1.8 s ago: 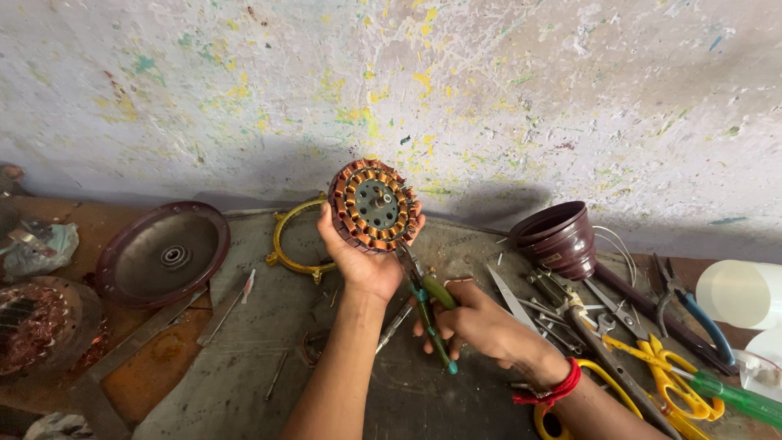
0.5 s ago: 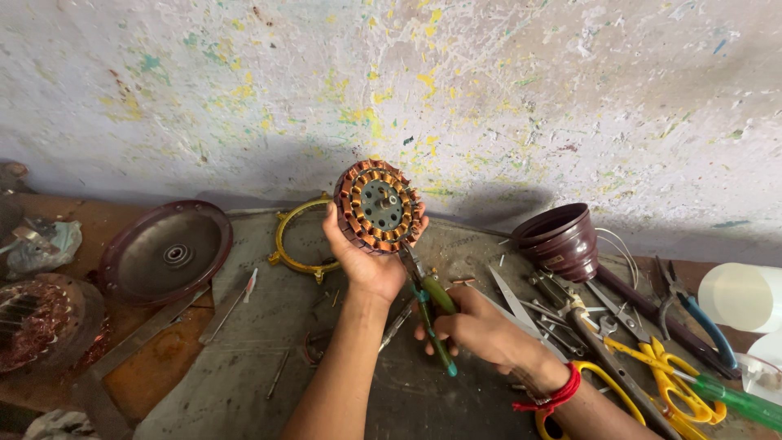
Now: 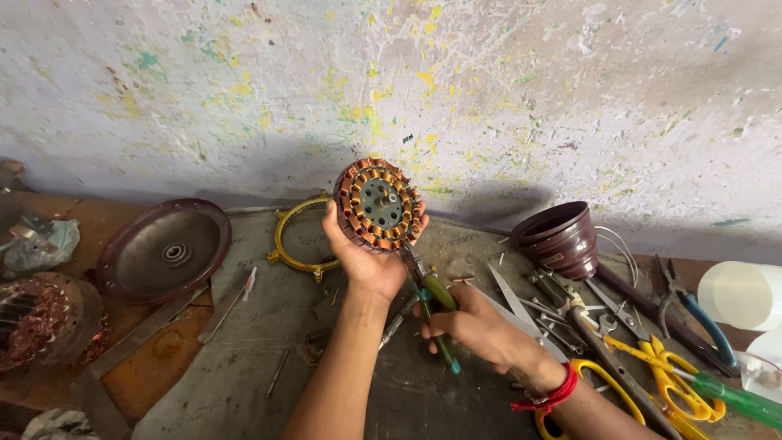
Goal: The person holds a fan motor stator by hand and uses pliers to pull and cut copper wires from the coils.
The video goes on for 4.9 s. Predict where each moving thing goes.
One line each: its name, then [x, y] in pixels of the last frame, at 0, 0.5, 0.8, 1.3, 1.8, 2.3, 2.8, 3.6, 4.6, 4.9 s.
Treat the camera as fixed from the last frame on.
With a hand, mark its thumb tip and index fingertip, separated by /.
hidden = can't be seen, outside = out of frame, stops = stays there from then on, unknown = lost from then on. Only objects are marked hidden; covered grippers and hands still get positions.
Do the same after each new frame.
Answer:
left hand: [326, 203]/[381, 176] [323, 207]/[379, 173] [320, 209]/[377, 171] [323, 205]/[381, 171] [331, 204]/[380, 173] [334, 204]/[386, 177] [324, 207]/[376, 173] [317, 204]/[365, 172] [335, 202]/[385, 174] [329, 202]/[381, 173]
right hand: [428, 327]/[418, 318] [400, 338]/[424, 338] [412, 334]/[423, 329] [445, 330]/[419, 317] [448, 330]/[423, 319] [428, 327]/[420, 319] [415, 335]/[423, 325] [448, 322]/[423, 312] [442, 321]/[426, 316] [437, 339]/[416, 324]

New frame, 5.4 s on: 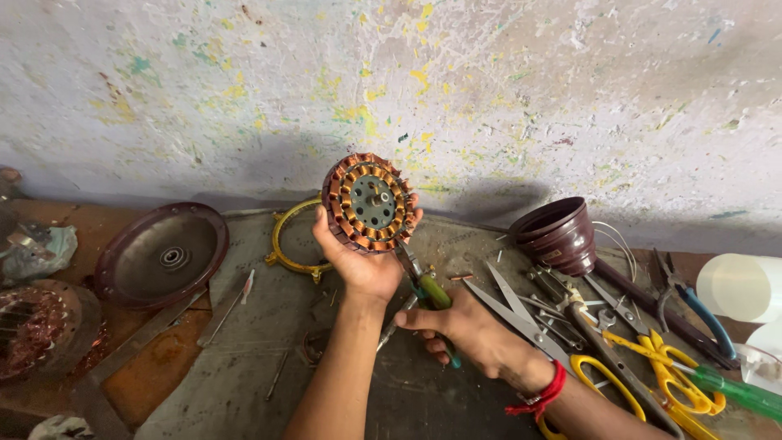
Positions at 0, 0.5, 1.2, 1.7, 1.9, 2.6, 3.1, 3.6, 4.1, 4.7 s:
left hand: [316, 209]/[367, 173] [300, 214]/[357, 170] [316, 208]/[371, 172] [323, 207]/[374, 174] [324, 208]/[379, 175] [317, 208]/[379, 175] [320, 207]/[388, 174] [326, 215]/[374, 174] [318, 210]/[369, 176] [313, 209]/[371, 174]
right hand: [400, 317]/[420, 328] [420, 322]/[427, 314] [439, 325]/[419, 321] [398, 332]/[419, 330] [400, 337]/[416, 327] [444, 327]/[415, 321] [451, 338]/[413, 317] [434, 316]/[440, 287] [435, 321]/[419, 306] [443, 311]/[423, 305]

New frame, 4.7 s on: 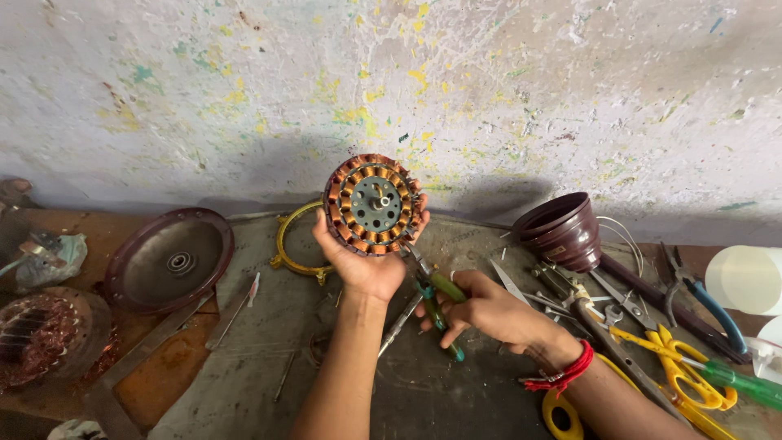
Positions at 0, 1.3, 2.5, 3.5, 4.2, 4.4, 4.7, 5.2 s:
fan motor stator with copper coils: [374, 204] [362, 205] [374, 205] [375, 207] [373, 207] [375, 208] [381, 208] [391, 209]
green-handled cutting pliers: [435, 290] [429, 305] [418, 306] [414, 309] [413, 309] [412, 310] [418, 310] [431, 307]
left hand: [317, 210]/[373, 175] [305, 218]/[370, 171] [313, 222]/[390, 168] [317, 222]/[389, 172] [311, 229]/[390, 172] [313, 230]/[393, 171] [317, 223]/[395, 169] [331, 219]/[402, 175]
right hand: [447, 309]/[427, 303] [467, 334]/[401, 308] [445, 332]/[390, 313] [437, 352]/[382, 310] [443, 353]/[382, 312] [442, 352]/[380, 315] [436, 351]/[387, 325] [409, 334]/[423, 332]

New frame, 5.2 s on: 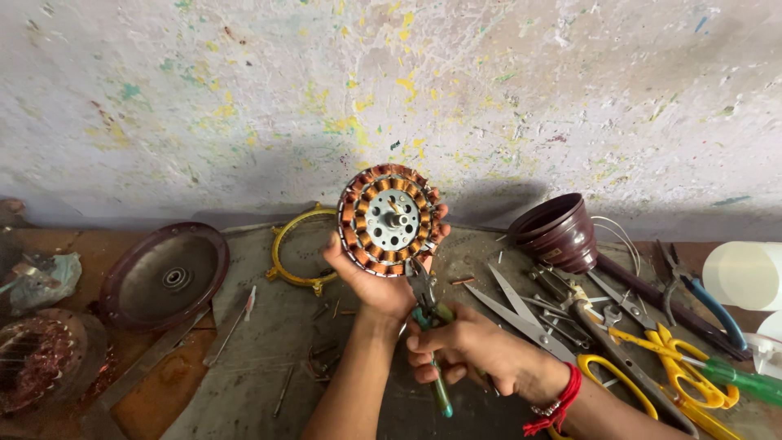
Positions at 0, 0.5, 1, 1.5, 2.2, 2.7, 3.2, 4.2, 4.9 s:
fan motor stator with copper coils: [389, 220] [372, 217] [377, 219] [380, 219] [386, 222] [387, 224] [378, 219] [392, 221] [379, 219]
right hand: [410, 346]/[424, 343] [447, 360]/[401, 335] [451, 344]/[416, 325] [447, 336]/[418, 324] [447, 339]/[427, 325] [453, 352]/[429, 337] [450, 346]/[411, 326] [441, 341]/[421, 332] [447, 338]/[413, 324]

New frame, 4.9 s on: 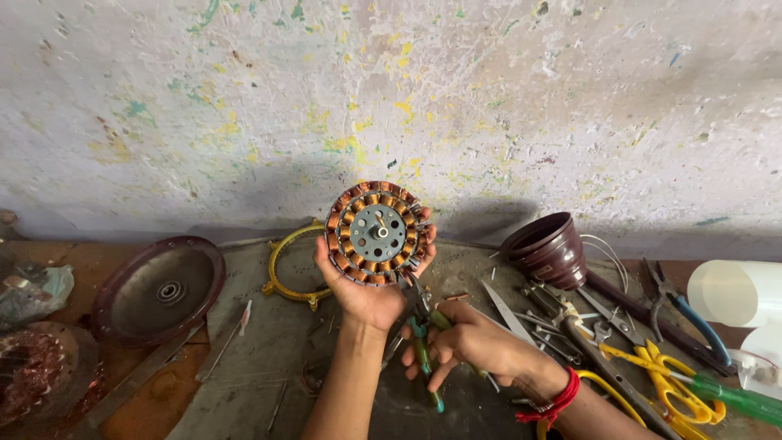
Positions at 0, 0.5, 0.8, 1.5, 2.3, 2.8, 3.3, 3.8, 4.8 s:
green-handled cutting pliers: [426, 324] [427, 323] [427, 326] [434, 336] [422, 324] [431, 332] [418, 336] [426, 333] [447, 285]
left hand: [315, 237]/[392, 199] [323, 235]/[397, 200] [322, 236]/[397, 200] [316, 237]/[405, 202] [315, 235]/[397, 202] [322, 238]/[402, 205] [315, 239]/[379, 200] [318, 236]/[355, 205] [305, 239]/[360, 202]
right hand: [441, 350]/[408, 337] [436, 347]/[415, 338] [439, 348]/[417, 340] [447, 359]/[425, 357] [436, 354]/[396, 332] [439, 356]/[419, 353] [432, 364]/[389, 353] [429, 343]/[402, 345] [463, 320]/[437, 275]

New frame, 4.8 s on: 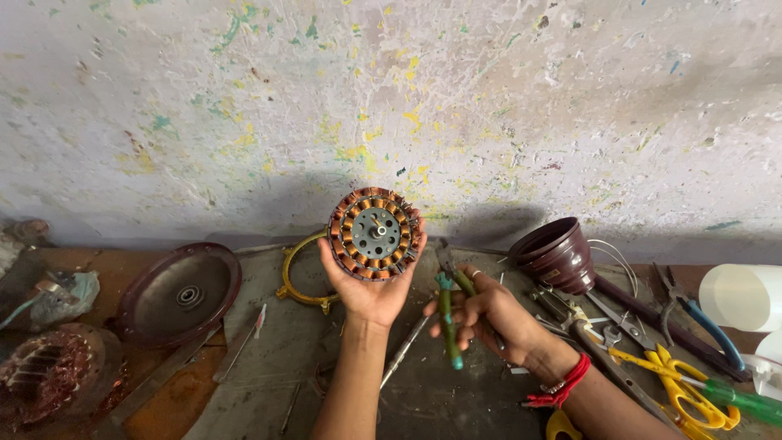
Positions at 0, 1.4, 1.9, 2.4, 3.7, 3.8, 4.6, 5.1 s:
green-handled cutting pliers: [455, 287] [448, 289] [437, 292] [428, 313] [448, 313] [454, 303] [463, 299] [463, 299]
left hand: [318, 241]/[371, 206] [321, 240]/[367, 209] [322, 242]/[366, 213] [323, 238]/[373, 207] [335, 236]/[375, 213] stops
right hand: [470, 320]/[445, 278] [449, 333]/[429, 290] [444, 338]/[419, 311] [456, 356]/[421, 325] [463, 329]/[449, 324] [469, 320]/[454, 312] [448, 434]/[414, 404] [462, 312]/[449, 283]

